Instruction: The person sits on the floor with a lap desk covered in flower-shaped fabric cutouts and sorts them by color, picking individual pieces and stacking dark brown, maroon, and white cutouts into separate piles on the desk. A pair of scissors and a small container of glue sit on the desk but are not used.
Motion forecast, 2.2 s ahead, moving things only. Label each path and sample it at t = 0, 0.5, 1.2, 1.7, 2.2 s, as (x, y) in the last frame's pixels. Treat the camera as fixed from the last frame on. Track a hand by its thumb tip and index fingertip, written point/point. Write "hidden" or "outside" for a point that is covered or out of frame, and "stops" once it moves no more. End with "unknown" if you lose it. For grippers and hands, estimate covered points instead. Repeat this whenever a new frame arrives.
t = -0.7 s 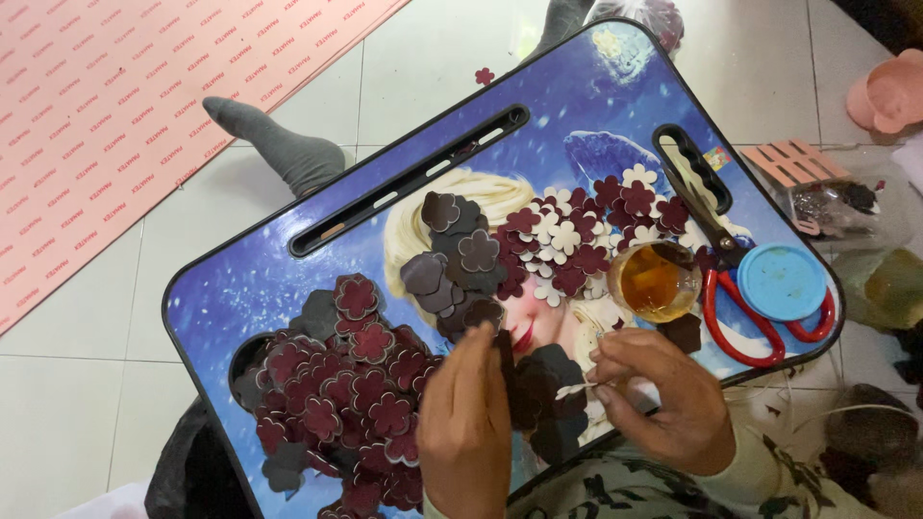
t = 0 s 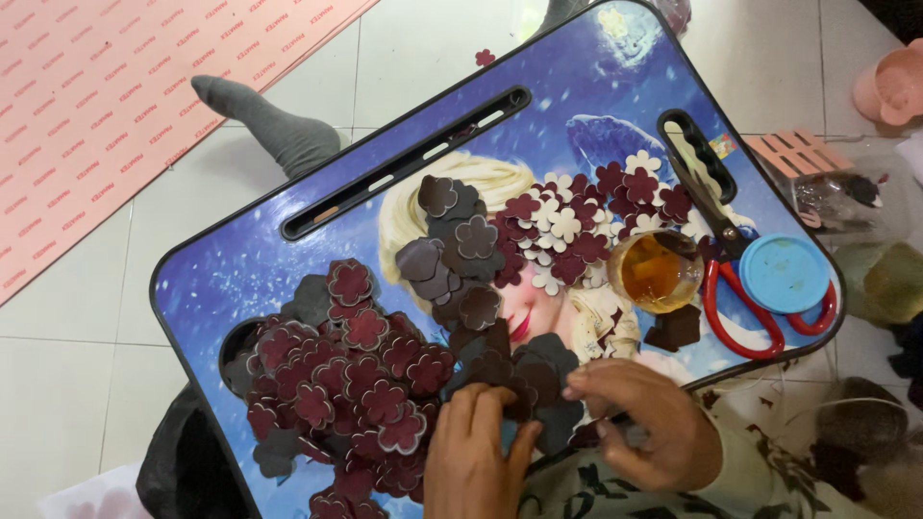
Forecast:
maroon flower cutout with dark backing: (531, 386) (527, 386) (544, 387) (563, 406) (560, 399)
left hand: (531, 432)/(507, 396) (498, 406)/(495, 399) (535, 407)/(500, 363) (534, 409)/(503, 349) (529, 413)/(504, 352)
right hand: (610, 425)/(581, 372) (587, 417)/(554, 358) (615, 405)/(605, 330) (591, 405)/(582, 332) (585, 396)/(582, 323)

